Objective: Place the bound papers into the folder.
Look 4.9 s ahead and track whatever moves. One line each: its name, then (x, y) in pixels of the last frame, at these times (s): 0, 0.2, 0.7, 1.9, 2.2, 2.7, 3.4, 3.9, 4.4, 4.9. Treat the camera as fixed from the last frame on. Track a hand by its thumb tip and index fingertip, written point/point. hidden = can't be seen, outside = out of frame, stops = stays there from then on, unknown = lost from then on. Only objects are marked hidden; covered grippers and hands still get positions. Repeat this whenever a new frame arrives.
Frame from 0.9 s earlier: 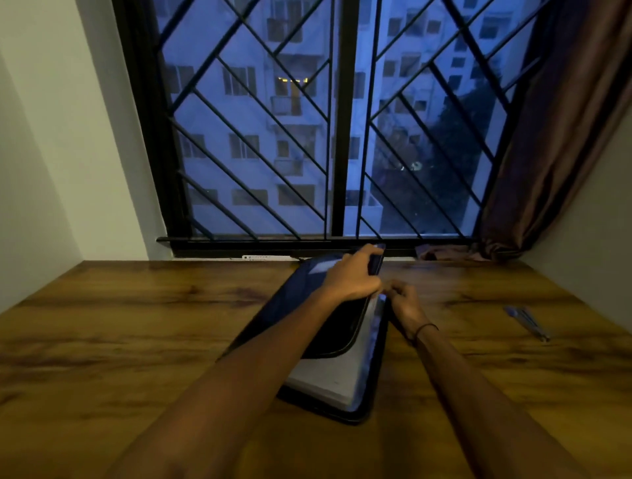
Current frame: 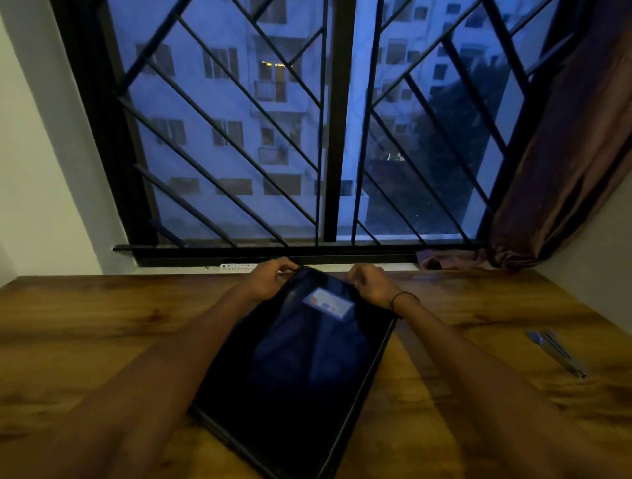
black zippered document folder: (294, 370) (294, 366) (301, 361) (311, 365) (311, 363) (315, 357) (315, 356) (317, 361) (317, 366) (322, 367)
left hand: (287, 279)/(294, 271) (279, 274)/(295, 257) (293, 269)/(295, 261) (273, 266)/(273, 267) (263, 269)/(260, 270) (249, 274)/(245, 271) (231, 284)/(225, 275) (285, 356)/(295, 325) (280, 350)/(293, 324) (285, 353)/(294, 327)
right hand: (358, 282)/(349, 283) (341, 275)/(325, 272) (318, 268)/(297, 262) (343, 274)/(342, 276) (389, 286)/(385, 287) (393, 327)/(396, 330) (420, 423)/(429, 433) (422, 423)/(424, 437) (395, 463)/(396, 477) outside

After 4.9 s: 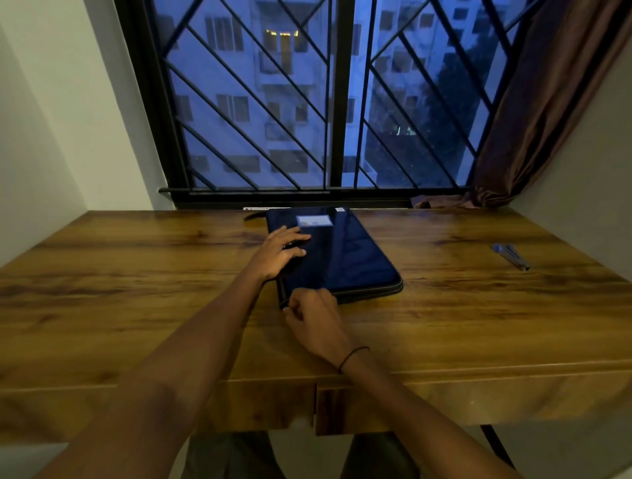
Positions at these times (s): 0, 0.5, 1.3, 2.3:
black zippered document folder: (329, 253) (322, 256) (210, 257) (90, 247)
left hand: (301, 253)/(308, 236) (310, 251)/(308, 237) (205, 244)/(187, 235) (109, 241)/(100, 230)
right hand: (285, 307)/(290, 314) (357, 265)/(378, 257) (225, 257)/(243, 249) (134, 245)/(147, 245)

